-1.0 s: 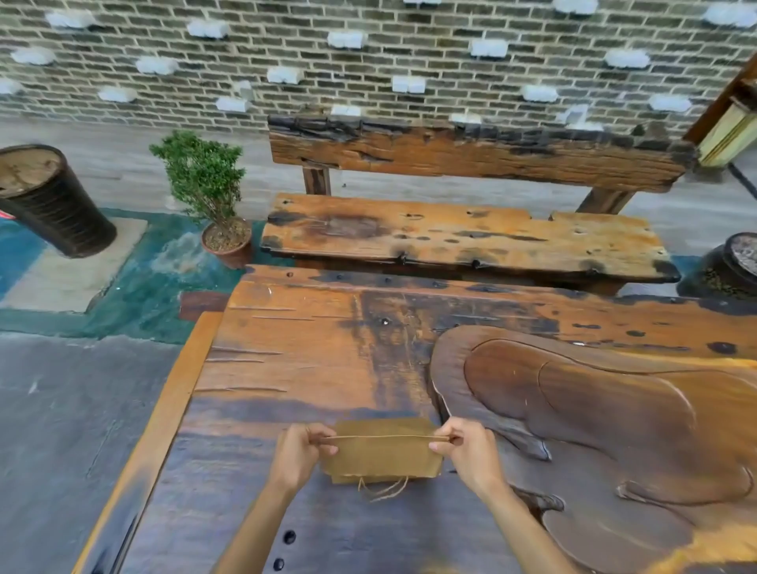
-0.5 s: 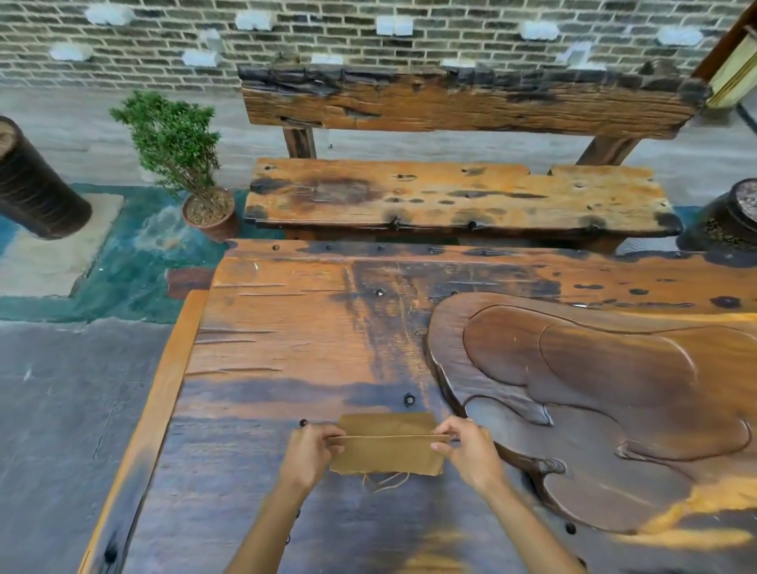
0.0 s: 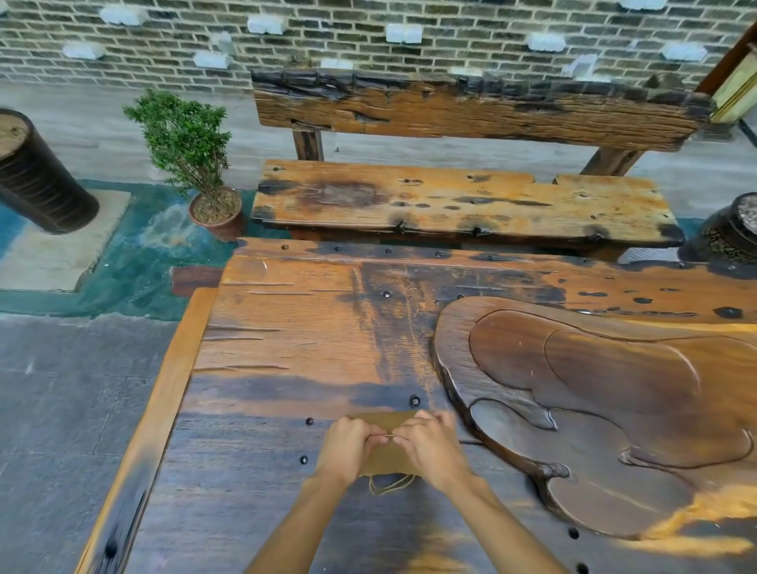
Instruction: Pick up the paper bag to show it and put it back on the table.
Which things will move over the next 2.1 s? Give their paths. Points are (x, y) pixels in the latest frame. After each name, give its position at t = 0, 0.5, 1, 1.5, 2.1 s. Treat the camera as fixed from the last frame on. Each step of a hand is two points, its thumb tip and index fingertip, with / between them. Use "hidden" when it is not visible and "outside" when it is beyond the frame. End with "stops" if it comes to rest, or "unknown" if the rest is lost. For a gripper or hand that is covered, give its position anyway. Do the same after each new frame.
brown paper bag with string handles: (387, 447) (388, 451) (391, 455) (392, 454) (394, 466)
left hand: (388, 436)/(388, 436) (378, 442)/(379, 443) (371, 444)/(370, 446) (353, 444)/(356, 451) (333, 457)/(354, 461)
right hand: (393, 437)/(393, 443) (397, 453)/(407, 459) (409, 445)/(419, 456) (436, 440)/(426, 437) (456, 460)/(437, 446)

